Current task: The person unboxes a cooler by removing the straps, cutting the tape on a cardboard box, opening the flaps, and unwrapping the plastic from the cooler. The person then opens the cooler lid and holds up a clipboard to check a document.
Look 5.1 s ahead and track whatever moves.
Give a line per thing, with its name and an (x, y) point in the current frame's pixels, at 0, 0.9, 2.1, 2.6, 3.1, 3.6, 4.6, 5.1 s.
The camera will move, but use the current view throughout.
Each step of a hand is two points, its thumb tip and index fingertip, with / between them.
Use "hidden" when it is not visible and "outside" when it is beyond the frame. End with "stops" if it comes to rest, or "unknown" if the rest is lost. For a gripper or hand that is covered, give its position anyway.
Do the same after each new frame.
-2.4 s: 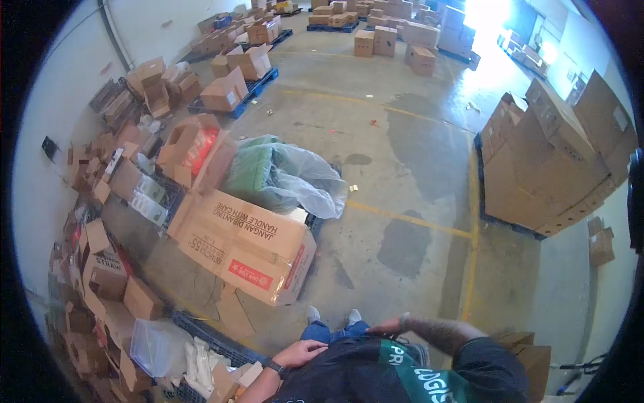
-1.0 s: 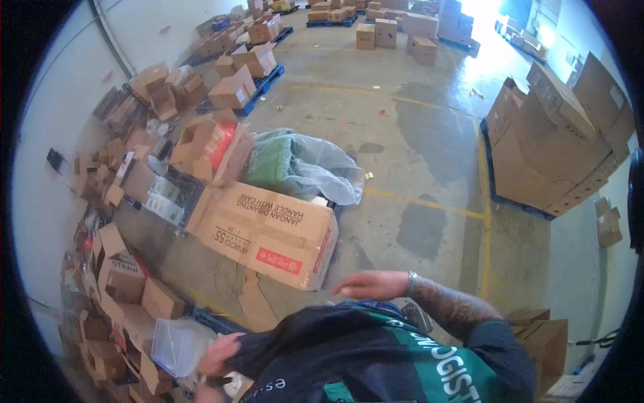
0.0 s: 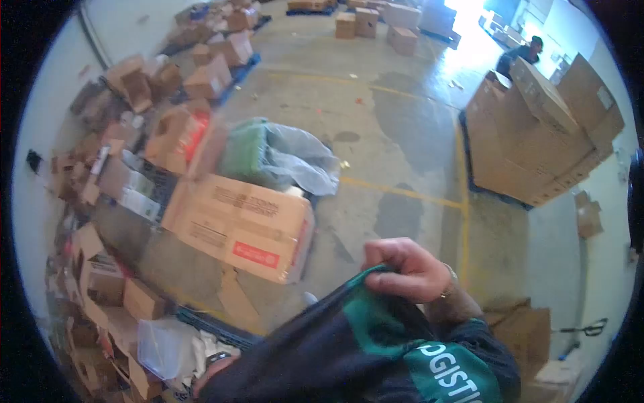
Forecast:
left hand: (297, 395)/(314, 384) outside (251, 330)/(254, 315) (259, 340)/(260, 340) (258, 344)/(257, 346) (319, 288)/(318, 287) (360, 330)/(372, 319) (358, 329)/(373, 318)
right hand: (366, 281)/(382, 280) (391, 333)/(413, 312) (379, 330)/(385, 325) (343, 310)/(352, 311) (346, 317)/(345, 312) (358, 323)/(367, 320) (378, 359)/(381, 351) (374, 338)/(374, 331)

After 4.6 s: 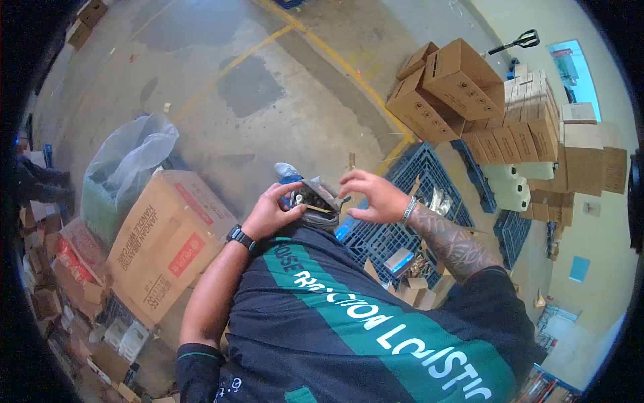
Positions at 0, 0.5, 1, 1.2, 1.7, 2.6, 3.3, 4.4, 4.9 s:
black pen: hidden hidden hidden (281, 201) (153, 220) (115, 299) (122, 300) (145, 255) (131, 264)
left hand: (303, 208)/(301, 185) (300, 209)/(300, 183) (295, 213)/(295, 190) (288, 215)/(281, 192) (191, 219)/(187, 206) (137, 311)/(137, 315) (134, 312)/(138, 315) (141, 285)/(134, 283) (143, 285)/(134, 282)
right hand: (352, 213)/(344, 203) (323, 199)/(316, 193) (315, 204)/(308, 197) (295, 194)/(290, 187) (140, 201)/(148, 209) (114, 305)/(120, 301) (125, 306)/(125, 302) (145, 259)/(145, 257) (130, 271)/(133, 268)

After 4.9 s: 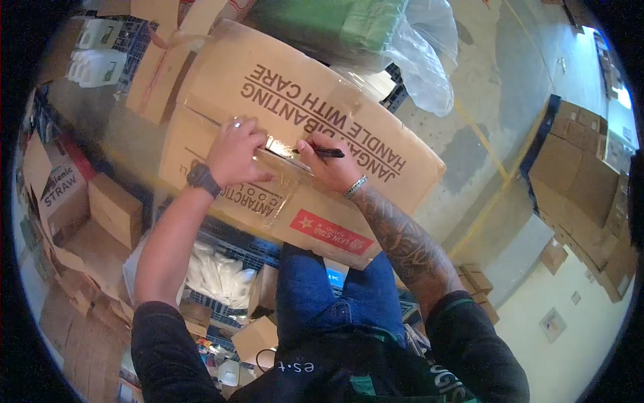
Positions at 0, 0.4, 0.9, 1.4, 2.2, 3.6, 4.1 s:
black pen: (320, 152) (322, 165) (314, 164) (306, 158) (321, 171) (341, 175) (326, 177)
left hand: (270, 176)/(260, 140) (270, 177)/(267, 143) (272, 175)/(265, 150) (274, 179)/(271, 153) (290, 185)/(275, 158) stops
right hand: (302, 148)/(307, 153) (305, 163)/(311, 166) (297, 160)/(305, 164) (296, 152)/(301, 158) (306, 163)/(312, 168) (322, 166)/(326, 173) (313, 170)/(318, 174)

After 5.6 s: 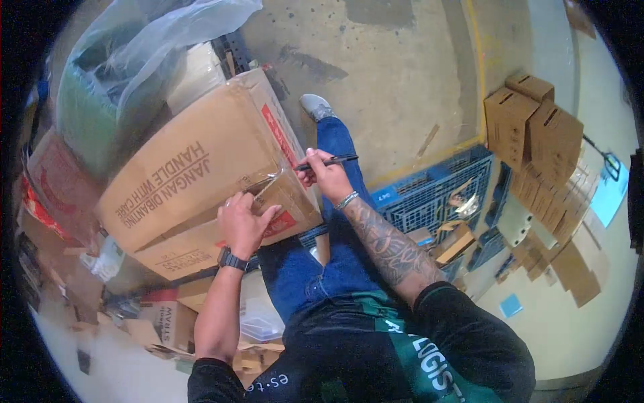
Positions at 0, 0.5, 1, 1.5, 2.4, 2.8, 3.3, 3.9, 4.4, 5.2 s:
large printed cardboard cooler box: (211, 181) (238, 168) (243, 173) (248, 164) (246, 159) (189, 218) (166, 256) (156, 263) (154, 276) (170, 255)
black pen: (328, 162) (330, 154) (338, 153) (320, 148) (327, 133) (336, 111) (112, 271) (122, 260) (120, 259) (112, 260)
left hand: (277, 211)/(253, 211) (277, 211)/(253, 215) (274, 237)/(253, 243) (217, 162)/(227, 165) (192, 188)/(202, 186) (226, 208)/(233, 212) (173, 265)/(153, 256) (158, 267)/(162, 265) (176, 302)/(176, 301) (122, 242)/(141, 231)
right hand: (309, 149)/(302, 165) (305, 145)/(302, 163) (319, 142)/(316, 160) (302, 138)/(299, 156) (307, 121)/(302, 138) (311, 103)/(304, 114) (115, 277)/(120, 271) (130, 268)/(128, 252) (127, 265)/(127, 255) (118, 269)/(118, 252)

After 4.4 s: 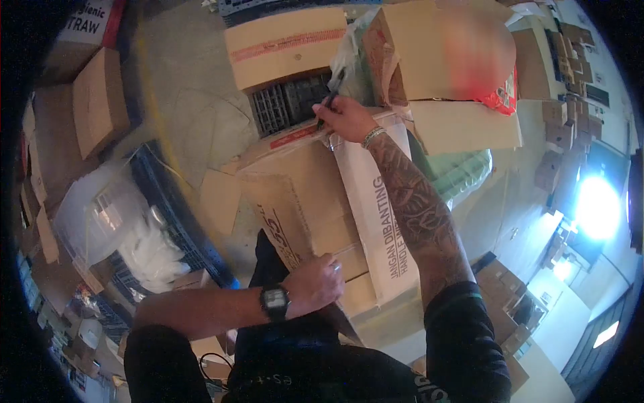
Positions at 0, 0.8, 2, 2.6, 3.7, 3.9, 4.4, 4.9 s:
large printed cardboard cooler box: (327, 217) (334, 235) (341, 231) (382, 228) (397, 288) (386, 278) (360, 254) (367, 264)
black pen: (328, 99) (347, 92) (333, 93) (462, 156) (468, 280) (474, 267) (468, 248) (372, 300)
left hand: (331, 286)/(328, 284) (365, 154)/(344, 169) (381, 172)/(364, 189) (429, 185)/(417, 171) (276, 331)/(281, 324) (255, 315)/(266, 306) (264, 285)/(267, 262) (349, 247)/(368, 230)
right hand: (314, 108)/(325, 118) (332, 101)/(346, 113) (317, 110)/(334, 115) (432, 154)/(430, 145) (457, 279)/(454, 270) (462, 264)/(462, 260) (468, 240)/(479, 240) (369, 302)/(371, 297)

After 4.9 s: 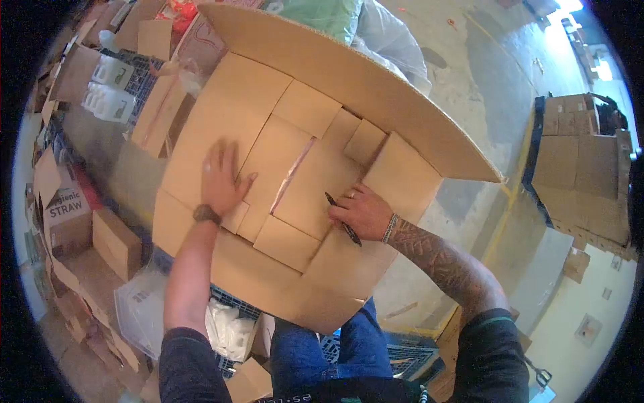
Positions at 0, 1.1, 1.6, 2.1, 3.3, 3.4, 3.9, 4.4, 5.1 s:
large printed cardboard cooler box: (297, 181) (293, 210) (291, 209) (286, 204) (306, 259) (306, 259) (306, 259) (306, 259) (294, 212)
black pen: (343, 219) (434, 238) (427, 231) (435, 254) outside outside outside hidden hidden
left hand: (245, 177)/(233, 146) (121, 170)/(115, 173) (194, 139)/(192, 146) (198, 152)/(188, 134) unknown
right hand: (340, 224)/(338, 216) (415, 237)/(438, 229) (414, 230)/(413, 230) (433, 243)/(438, 244) outside outside outside outside (345, 268)/(369, 245)

